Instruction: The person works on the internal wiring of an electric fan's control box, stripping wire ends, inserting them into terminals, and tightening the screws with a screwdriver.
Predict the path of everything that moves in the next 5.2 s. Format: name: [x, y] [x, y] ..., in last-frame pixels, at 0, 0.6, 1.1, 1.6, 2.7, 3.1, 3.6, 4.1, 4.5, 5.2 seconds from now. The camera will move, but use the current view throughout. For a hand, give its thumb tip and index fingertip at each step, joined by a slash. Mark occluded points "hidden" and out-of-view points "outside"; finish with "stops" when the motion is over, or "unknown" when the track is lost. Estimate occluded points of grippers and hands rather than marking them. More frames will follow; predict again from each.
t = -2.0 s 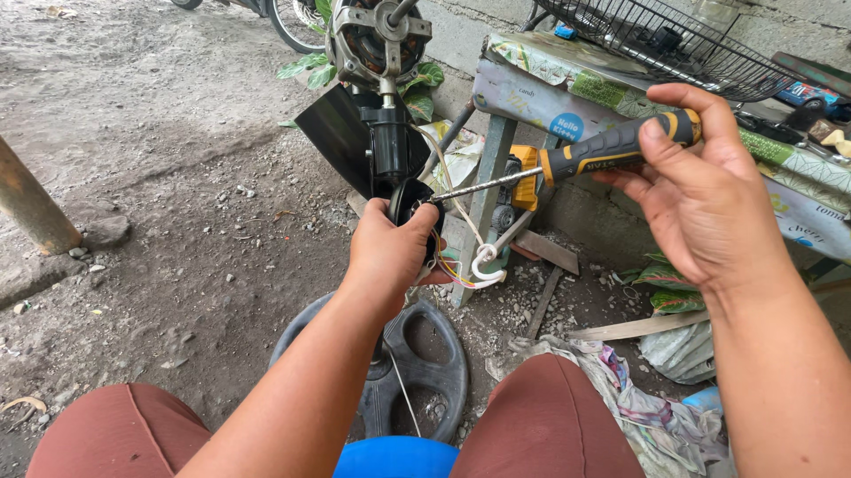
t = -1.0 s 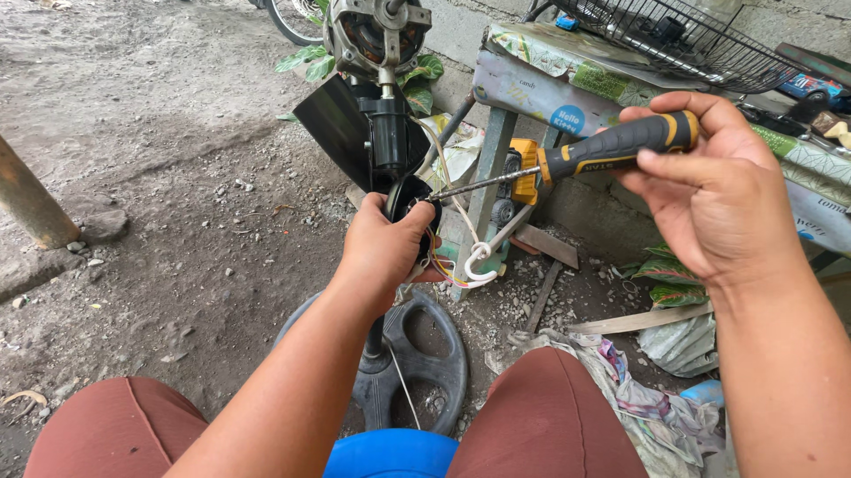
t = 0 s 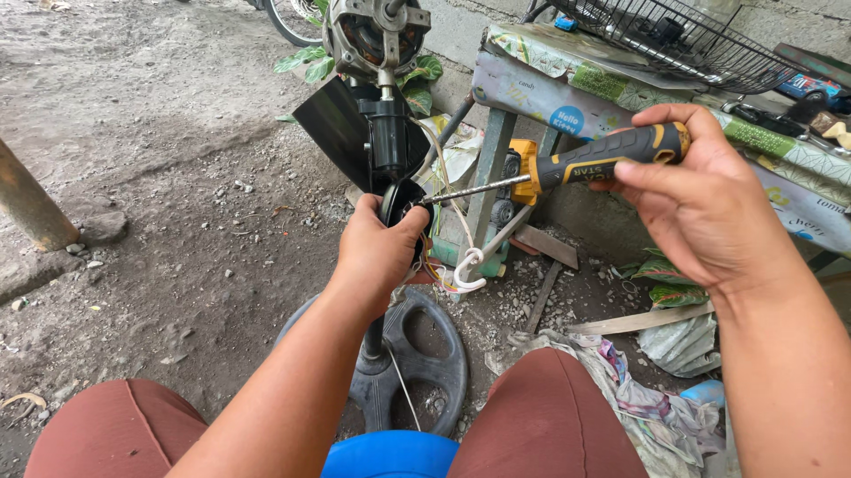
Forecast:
right hand: [628, 162]/[641, 114] [651, 117]/[647, 116] [638, 139]/[641, 125] [637, 130]/[630, 127] [633, 170]/[649, 121] [624, 150]/[633, 140] [617, 165]/[643, 120] [621, 176]/[639, 129] [631, 149]/[634, 153] [637, 150]/[647, 128]

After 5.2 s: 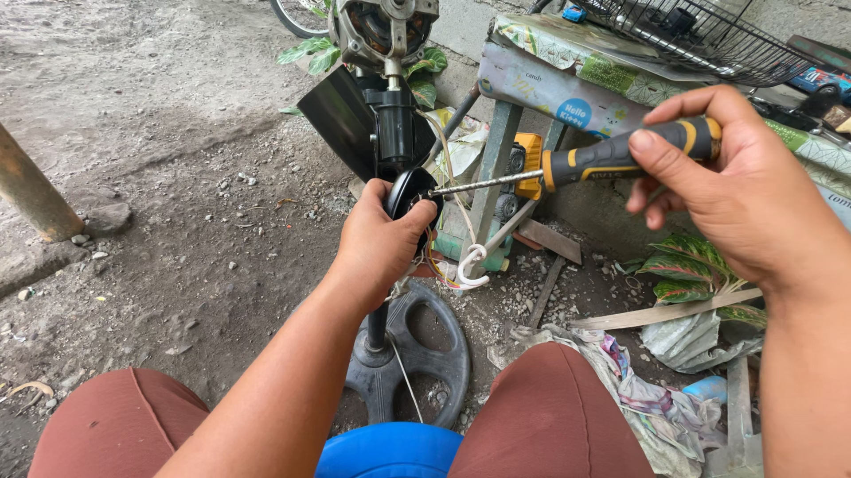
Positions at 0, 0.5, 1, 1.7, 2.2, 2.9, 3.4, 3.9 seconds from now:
black and yellow screwdriver: [576, 165] [572, 162] [575, 163] [566, 165] [568, 170] [562, 175] stops
right hand: [644, 145]/[654, 123] [630, 154]/[648, 121] [631, 177]/[655, 112] [627, 161]/[641, 124] [628, 179]/[663, 117] [625, 180]/[648, 120] [625, 146]/[630, 154] [617, 188]/[634, 124]

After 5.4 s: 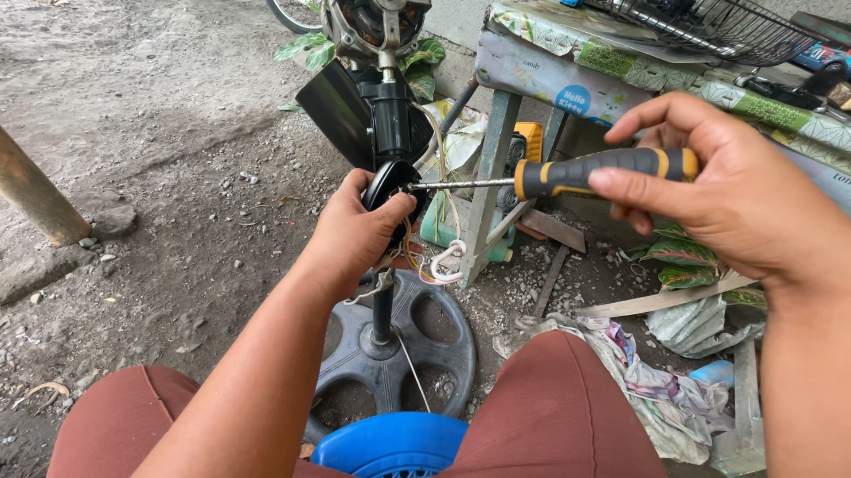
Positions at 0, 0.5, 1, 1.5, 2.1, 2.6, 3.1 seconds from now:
right hand: [605, 182]/[611, 147] [595, 208]/[629, 121] [611, 134]/[610, 144] [625, 129]/[624, 149] [609, 166]/[614, 149] [600, 184]/[622, 136] [603, 142]/[618, 161]

